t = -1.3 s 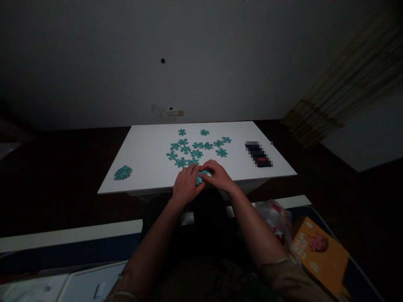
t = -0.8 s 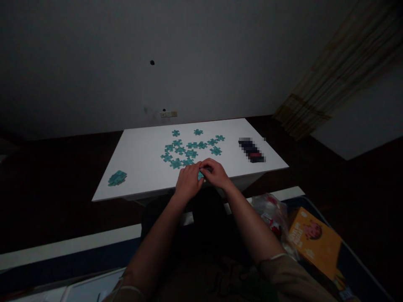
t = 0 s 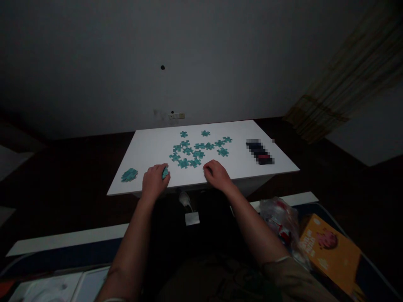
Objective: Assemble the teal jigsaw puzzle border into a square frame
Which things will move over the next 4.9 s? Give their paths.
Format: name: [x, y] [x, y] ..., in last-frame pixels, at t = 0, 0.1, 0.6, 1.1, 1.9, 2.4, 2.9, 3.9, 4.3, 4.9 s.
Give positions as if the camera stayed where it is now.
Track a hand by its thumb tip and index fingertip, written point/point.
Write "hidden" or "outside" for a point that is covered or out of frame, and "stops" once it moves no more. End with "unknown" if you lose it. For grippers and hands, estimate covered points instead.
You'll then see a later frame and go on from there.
left hand: [166, 172]/[169, 165] [164, 171]/[165, 164] [165, 172]/[161, 163] [193, 175]/[190, 161] [205, 151]/[195, 144] [219, 154]/[209, 147] [215, 148]/[217, 145] [215, 142]/[214, 135] [215, 143]/[214, 139] [212, 140]/[209, 136]
right hand: [206, 170]/[202, 172] [205, 170]/[202, 172] [205, 171]/[201, 171] [204, 168]/[204, 157] [214, 147]/[219, 140] [221, 146]/[218, 144] [222, 150]/[221, 145] [216, 153]/[220, 146] [221, 152]/[221, 147] [224, 151]/[226, 147]

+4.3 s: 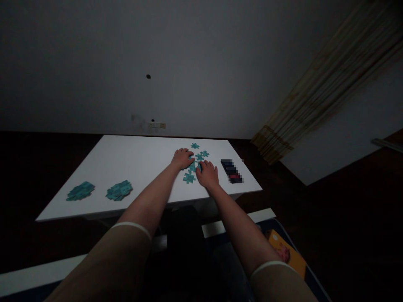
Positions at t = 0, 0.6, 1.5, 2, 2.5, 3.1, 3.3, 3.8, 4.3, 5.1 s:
teal puzzle piece: hidden hidden hidden hidden hidden [182, 158] [163, 165] [151, 173] stops
left hand: [194, 159]/[193, 154] [190, 156]/[187, 151] [196, 149]/[196, 151] [194, 161]/[193, 157] [195, 165]/[197, 158] [180, 156]/[184, 153] [162, 168]/[166, 160] [184, 176]/[184, 169] [192, 189]/[195, 189] [191, 187]/[192, 170]

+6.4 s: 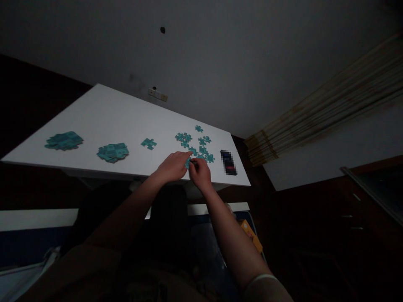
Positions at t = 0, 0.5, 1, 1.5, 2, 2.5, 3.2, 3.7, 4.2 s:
teal puzzle piece: hidden hidden hidden hidden hidden [203, 151] [200, 149] [177, 145] [149, 150]
left hand: [183, 166]/[193, 155] [187, 170]/[191, 163] [185, 166]/[191, 160] [184, 166]/[191, 158] [185, 169]/[192, 152] [185, 168]/[189, 161] [187, 170]/[192, 165] [185, 169]/[188, 164] [186, 169]/[191, 164]
right hand: [190, 164]/[188, 162] [204, 162]/[205, 159] [196, 166]/[197, 160] [191, 165]/[194, 159] [193, 159]/[191, 154] [200, 152]/[204, 151] [201, 152]/[201, 148] [181, 144]/[180, 141] [206, 159]/[204, 152]

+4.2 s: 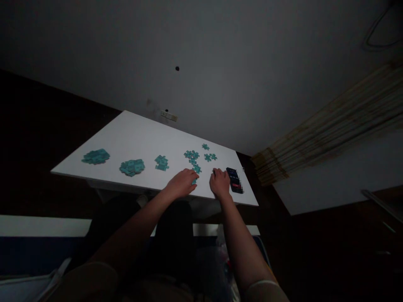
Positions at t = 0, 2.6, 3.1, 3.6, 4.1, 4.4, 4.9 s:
teal puzzle piece: [191, 154] [191, 154] [191, 154] [191, 154] [191, 154] [191, 158] [198, 167]
left hand: [194, 185]/[199, 180] [193, 183]/[198, 179] [193, 183]/[197, 177] [191, 184]/[198, 165] [193, 185]/[197, 177] [194, 187]/[196, 182] [194, 184]/[196, 180]
right hand: [214, 175]/[211, 169] [189, 160]/[193, 158] [198, 171]/[201, 167] unknown

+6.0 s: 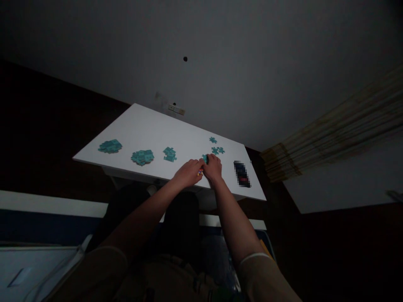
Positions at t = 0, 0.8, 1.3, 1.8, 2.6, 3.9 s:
pair of teal puzzle pieces: [218, 150] [218, 150] [218, 150] [218, 150] [216, 148] [207, 166]
left hand: [199, 174]/[205, 168] [200, 176]/[205, 165] [200, 174]/[203, 153] [200, 175]/[205, 168] [199, 177]/[204, 174] [203, 177]/[203, 171]
right hand: [201, 160]/[204, 156] [205, 162]/[207, 160] [207, 161]/[207, 162] [207, 159]/[206, 154] [208, 146]/[207, 143] [207, 167]/[206, 167]

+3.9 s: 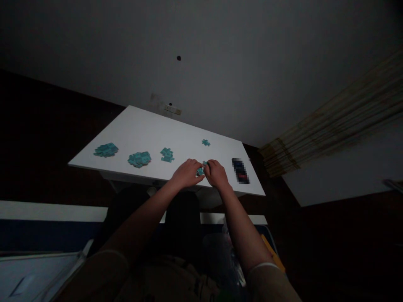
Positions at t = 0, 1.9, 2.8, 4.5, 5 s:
teal puzzle piece: [206, 143] [206, 143] [206, 143] [205, 159] [210, 168]
left hand: [202, 176]/[202, 170] [200, 170]/[200, 170] [201, 172]/[202, 167] [200, 171]/[202, 168] [199, 170]/[203, 161]

